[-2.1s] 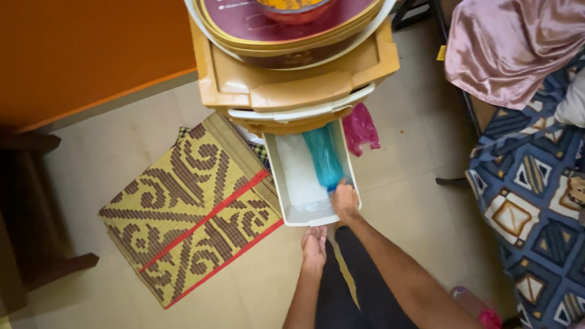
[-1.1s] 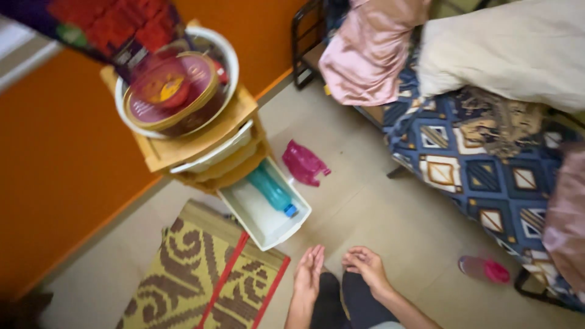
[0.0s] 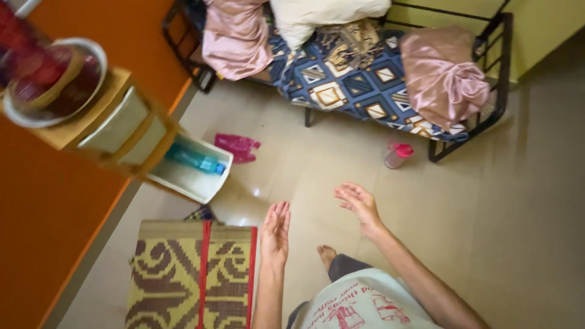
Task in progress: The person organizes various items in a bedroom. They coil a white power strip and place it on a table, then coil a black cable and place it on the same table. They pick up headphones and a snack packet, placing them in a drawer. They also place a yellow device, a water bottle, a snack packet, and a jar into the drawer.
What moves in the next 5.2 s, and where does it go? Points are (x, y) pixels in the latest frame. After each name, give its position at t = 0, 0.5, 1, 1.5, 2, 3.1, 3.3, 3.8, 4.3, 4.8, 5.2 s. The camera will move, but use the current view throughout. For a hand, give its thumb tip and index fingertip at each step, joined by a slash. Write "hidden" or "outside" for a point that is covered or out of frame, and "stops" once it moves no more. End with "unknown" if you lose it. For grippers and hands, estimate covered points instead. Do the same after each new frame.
peanut butter jar with red lid: hidden hidden hidden hidden hidden hidden hidden (288, 83) (288, 83) (279, 90) (246, 123)
left hand: (273, 213)/(274, 205) (270, 278)/(270, 263) (273, 266)/(274, 252) (301, 184)/(299, 178) (289, 135)/(286, 133) (265, 111)/(264, 114) (265, 117)/(263, 119) (254, 116)/(253, 117) (254, 113)/(251, 113) (251, 115)/(249, 115) (241, 115)/(237, 114)
right hand: (345, 192)/(343, 184) (336, 248)/(333, 239) (336, 238)/(334, 231) (356, 168)/(353, 165) (333, 108)/(331, 109) (284, 103)/(284, 102) (281, 110)/(283, 108) (278, 106)/(282, 100) (285, 79)/(291, 74) (269, 93)/(273, 83) (248, 130)/(243, 116)

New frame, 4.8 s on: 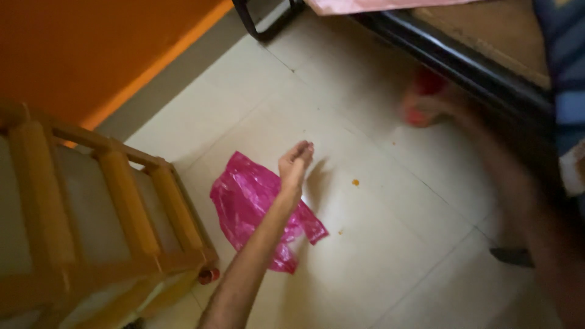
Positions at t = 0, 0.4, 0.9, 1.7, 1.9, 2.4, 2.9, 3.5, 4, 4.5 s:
peanut butter jar with red lid: (424, 96) (283, 174) (284, 175) (281, 175) (280, 174) (274, 183) (258, 174) stops
yellow dates packet: hidden hidden hidden (411, 68) (365, 119) (307, 206) (294, 214) (285, 222) (306, 230) (314, 213)
grey translucent bottle: hidden hidden hidden hidden hidden hidden hidden hidden (360, 119) (359, 194)
left hand: (311, 147)/(307, 140) (277, 146)/(269, 136) (283, 164)/(269, 146) (282, 164)/(267, 146) (283, 162)/(257, 142) (277, 156)/(266, 141) (296, 203)/(277, 163) (288, 212)/(270, 166) (307, 216)/(288, 177) (309, 209)/(292, 201)
right hand: (386, 98)/(410, 67) (280, 198)/(282, 151) (420, 64)/(444, 53) (412, 75)/(427, 66) (363, 97)/(376, 87) (294, 131)/(312, 142) (416, 69)/(434, 60) (423, 82)/(441, 62) (377, 154)/(385, 120) (360, 202)/(362, 163)

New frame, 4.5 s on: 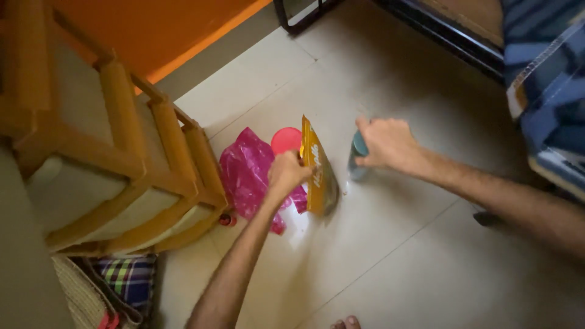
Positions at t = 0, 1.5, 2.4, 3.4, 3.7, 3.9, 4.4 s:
grey translucent bottle: (359, 155) hidden hidden hidden outside outside outside

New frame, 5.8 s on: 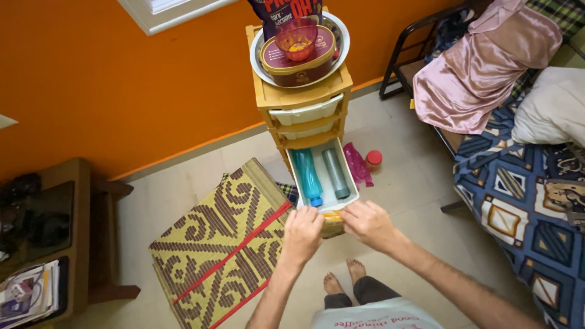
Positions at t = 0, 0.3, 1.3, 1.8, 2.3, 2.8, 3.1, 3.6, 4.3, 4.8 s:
yellow dates packet: (332, 222) (328, 226) (367, 243) (344, 251) (337, 255) (336, 252) (333, 236) (326, 232) (335, 222) (333, 196)
left hand: (318, 227)/(320, 224) (304, 234)/(305, 231) (314, 246)/(304, 243) (313, 243)/(331, 237) (316, 246)/(316, 233) (313, 240)/(321, 237) (310, 238)/(317, 233) (314, 228)/(320, 221) (321, 216)/(312, 203) (322, 188)/(311, 179)
right hand: (346, 225)/(344, 216) (365, 227)/(365, 220) (363, 234)/(362, 228) (356, 248)/(348, 248) (401, 230)/(377, 245) (353, 246)/(349, 235) (366, 213)/(365, 216) (343, 237)/(333, 223) (360, 211)/(370, 191) (338, 188)/(346, 172)

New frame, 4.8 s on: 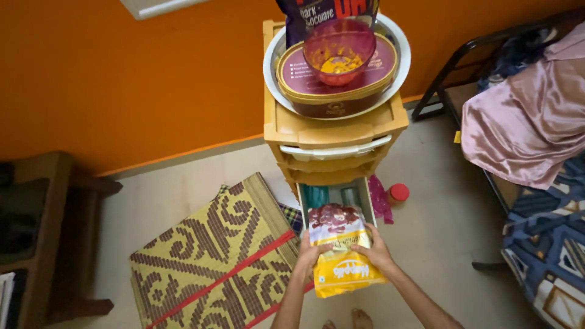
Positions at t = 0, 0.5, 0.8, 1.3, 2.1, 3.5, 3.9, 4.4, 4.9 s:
peanut butter jar with red lid: (397, 195) (397, 195) (397, 195) (397, 195) (397, 195) (397, 195) (384, 190) (412, 205) (501, 246)
yellow dates packet: (343, 249) (333, 219) (331, 211) (334, 203) (340, 198) stops
left hand: (331, 246)/(318, 228) (324, 212)/(305, 195) (317, 197)/(304, 182) (336, 227)/(332, 200) (369, 284)/(365, 264) (377, 204)/(373, 193) (376, 198)/(371, 189) (400, 204)/(401, 196) (456, 235)/(451, 224)
right hand: (351, 247)/(364, 224) (347, 218)/(351, 197) (346, 199)/(347, 181) (346, 210)/(352, 187) (416, 275)/(425, 267) (393, 203)/(404, 190) (381, 202)/(386, 188) (401, 216)/(416, 197) (476, 251)/(502, 225)

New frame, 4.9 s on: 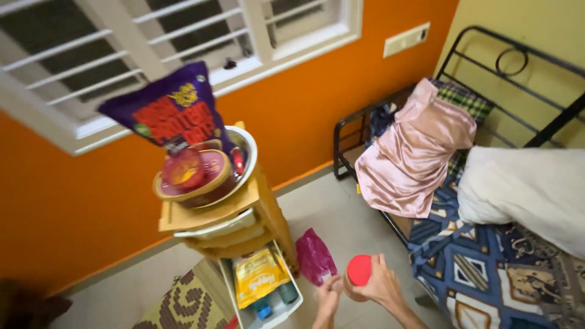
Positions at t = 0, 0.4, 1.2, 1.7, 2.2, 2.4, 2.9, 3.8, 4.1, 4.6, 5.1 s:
white plastic drawer: (261, 285) (261, 285) (261, 285) (261, 285) (261, 285) (261, 285) (261, 285) (249, 258) (250, 267) (257, 282) (259, 286)
peanut butter jar with red lid: (359, 277) (304, 307) outside outside (269, 290) (271, 293) (272, 289) (272, 289) (256, 267) (267, 310) (301, 319)
left hand: (343, 278)/(341, 268) (271, 297)/(296, 288) outside outside/(237, 328) (257, 305)/(252, 292) (261, 307)/(249, 296) (253, 322)/(251, 321) (244, 282)/(241, 284) (249, 293)/(249, 290) (264, 326)/(263, 321) (252, 294)/(251, 301)
right hand: (353, 289)/(369, 259) (306, 322)/(318, 273) outside outside/(278, 319) (284, 290)/(287, 280) (285, 289)/(286, 278) (289, 303)/(300, 296) (260, 263)/(267, 242) (258, 274)/(252, 243) (267, 317)/(268, 285) (298, 309)/(305, 313)

